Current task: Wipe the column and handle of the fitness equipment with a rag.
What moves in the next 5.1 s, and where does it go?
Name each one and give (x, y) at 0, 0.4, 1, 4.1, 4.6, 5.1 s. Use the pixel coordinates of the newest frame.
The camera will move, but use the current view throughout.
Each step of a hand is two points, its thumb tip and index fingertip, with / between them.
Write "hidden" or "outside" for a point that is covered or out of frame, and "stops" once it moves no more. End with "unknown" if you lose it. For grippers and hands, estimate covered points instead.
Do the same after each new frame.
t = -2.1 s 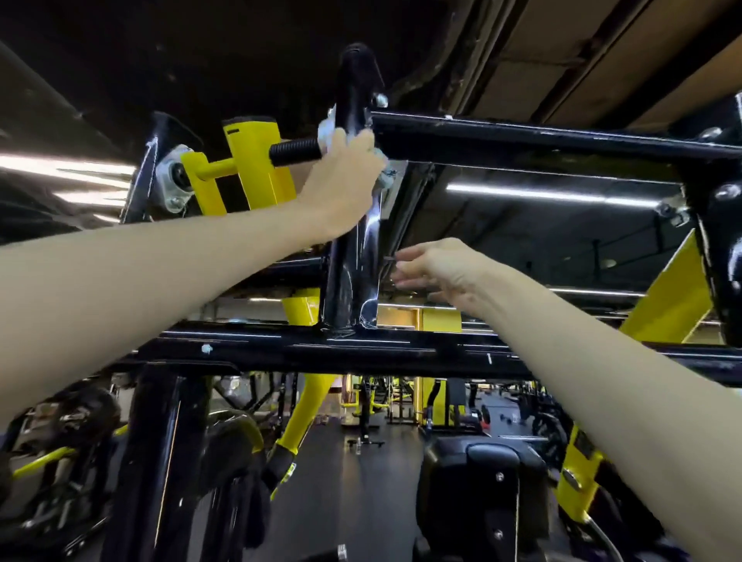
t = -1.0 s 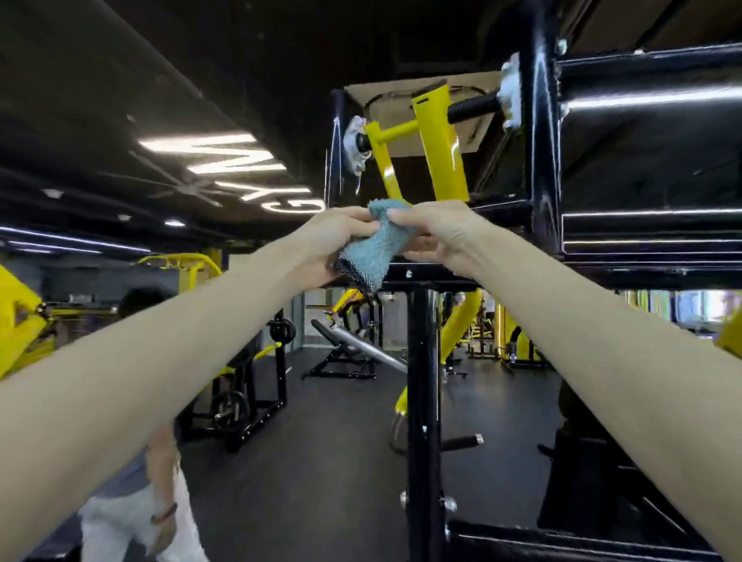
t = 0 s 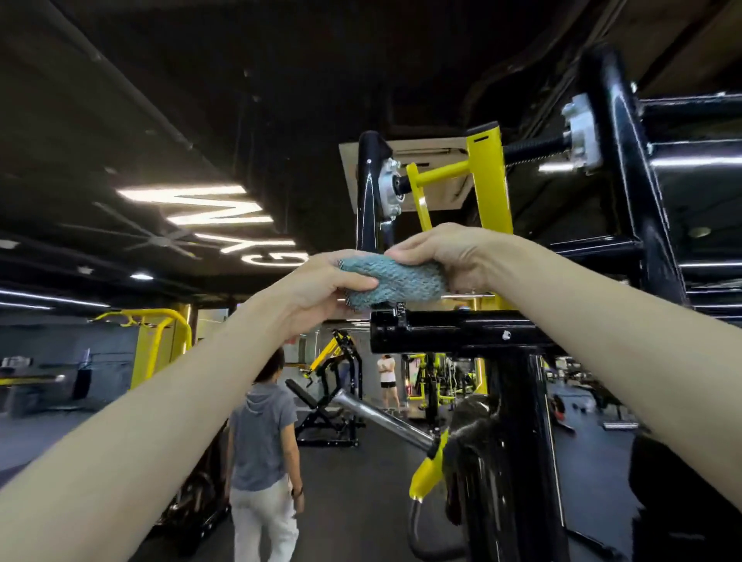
blue-green mesh rag: (392, 282) (331, 275) (329, 279) hidden hidden (379, 152)
left hand: (375, 288)/(387, 265) (314, 268)/(325, 255) (324, 258)/(336, 267) unknown
right hand: (389, 264)/(380, 263) (330, 267)/(334, 268) (322, 280)/(321, 274) unknown

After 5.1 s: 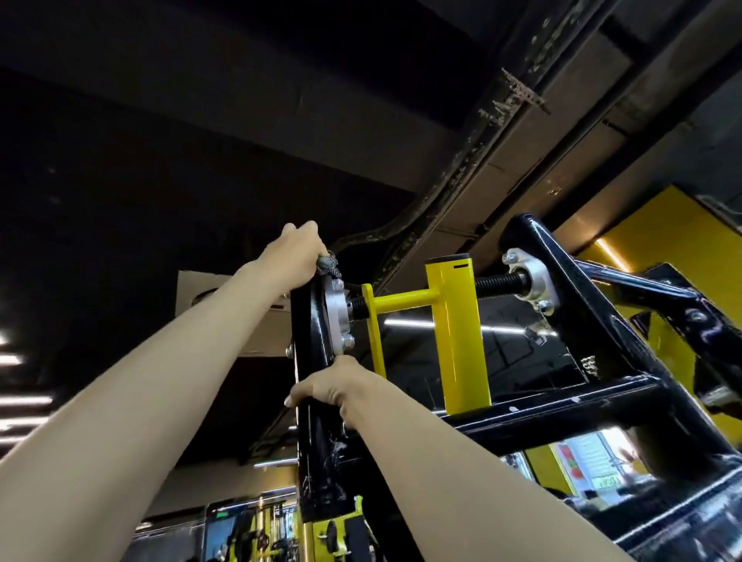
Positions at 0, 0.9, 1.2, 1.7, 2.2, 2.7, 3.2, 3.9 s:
blue-green mesh rag: (327, 265) (319, 314) (303, 312) (295, 315) (281, 300) (290, 261) (307, 274) (304, 451)
left hand: (298, 254)/(314, 250) (291, 314)/(325, 293) (269, 330)/(297, 292) (280, 338)/(293, 307) (286, 321)/(287, 316) (276, 285)/(280, 255) (276, 284)/(301, 255) (278, 484)/(297, 437)
right hand: (291, 403)/(321, 383) (276, 400)/(326, 374) (324, 316)/(321, 351) (302, 332)/(342, 339) (302, 335)/(347, 346) (301, 338)/(343, 347) (310, 354)/(328, 381) (304, 375)/(320, 384)

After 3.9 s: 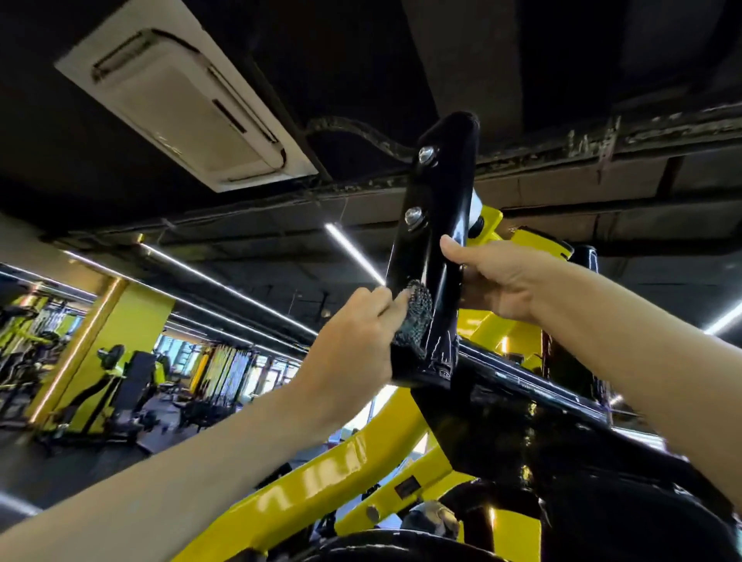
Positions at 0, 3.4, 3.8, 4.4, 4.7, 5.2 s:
blue-green mesh rag: (413, 315) hidden (458, 292) (337, 412) outside outside

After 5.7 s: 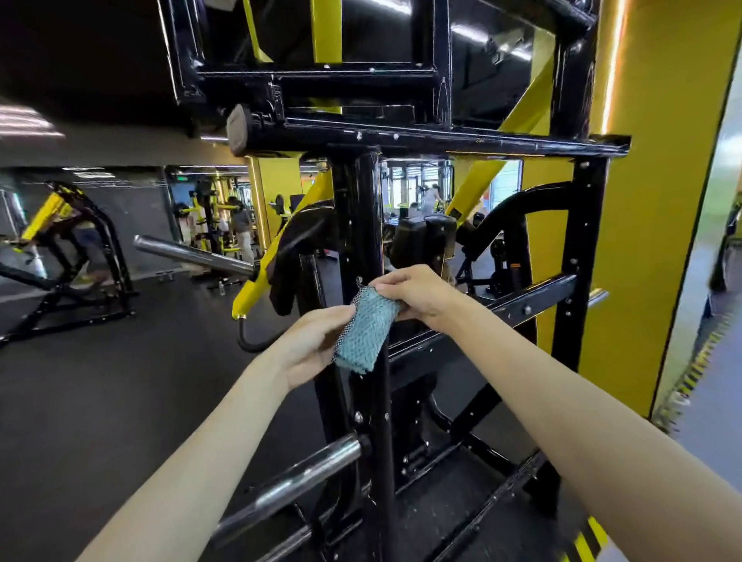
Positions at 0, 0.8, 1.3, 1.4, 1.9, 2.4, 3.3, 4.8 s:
blue-green mesh rag: (366, 329) (305, 325) (293, 350) (298, 351) (296, 326) (352, 268) (342, 213) (350, 214)
left hand: (357, 306)/(373, 314) (293, 329)/(304, 322) (291, 313)/(302, 325) (283, 309)/(304, 325) (299, 307)/(296, 309) (345, 284)/(350, 267) (340, 228)/(346, 218) (337, 245)/(348, 215)
right hand: (377, 289)/(367, 291) (309, 314)/(316, 313) (287, 329)/(292, 316) (292, 331)/(296, 318) (330, 294)/(329, 284) (373, 262)/(392, 236) (366, 251)/(379, 237) (367, 252)/(379, 235)

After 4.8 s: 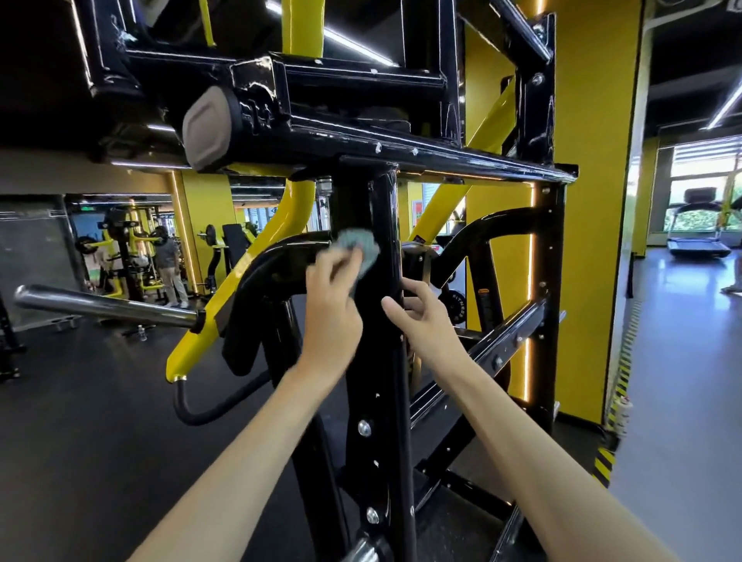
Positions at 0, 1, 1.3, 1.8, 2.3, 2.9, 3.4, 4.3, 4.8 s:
blue-green mesh rag: (356, 251) (348, 311) (349, 301) (354, 241) (369, 368) (375, 410) (370, 420) (352, 346) (344, 331)
left hand: (339, 293)/(352, 252) (338, 336)/(347, 304) (347, 332)/(341, 286) (343, 273)/(351, 233) (360, 393)/(364, 359) (363, 443)/(372, 404) (362, 462)/(371, 417) (346, 373)/(350, 332) (346, 363)/(333, 314)
right hand: (384, 300)/(392, 276) (372, 331)/(385, 287) (372, 330)/(388, 287) (371, 331)/(385, 283) (418, 378)/(400, 383) (401, 395)/(386, 403) (403, 395)/(390, 393) (384, 406)/(387, 398) (385, 406)/(391, 394)

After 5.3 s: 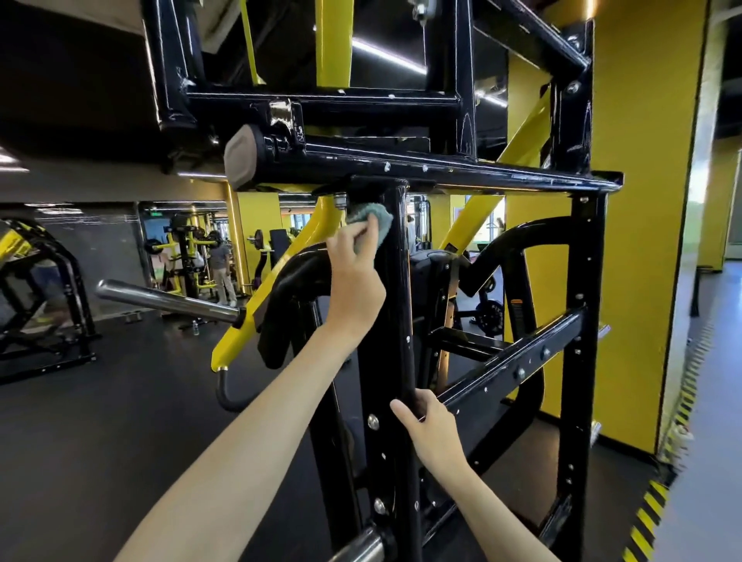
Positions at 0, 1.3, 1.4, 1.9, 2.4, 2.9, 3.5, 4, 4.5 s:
blue-green mesh rag: (370, 224) (393, 471) (384, 464) (377, 472) (386, 495) (383, 498) (381, 448) (360, 447) (348, 439)
left hand: (357, 258)/(363, 216) (395, 479)/(400, 484) (381, 463)/(388, 474) (378, 486)/(381, 472) (373, 484)/(370, 469) (377, 494)/(381, 474) (373, 461)/(389, 447) (360, 462)/(369, 441) (358, 440)/(370, 417)
right hand: (392, 400)/(405, 388) (399, 451)/(411, 435) (399, 451)/(410, 434) (400, 451)/(413, 436) (400, 450)/(412, 433) (410, 449)/(410, 433) (414, 441)/(404, 455) (401, 447)/(400, 439) (391, 420)/(416, 413)

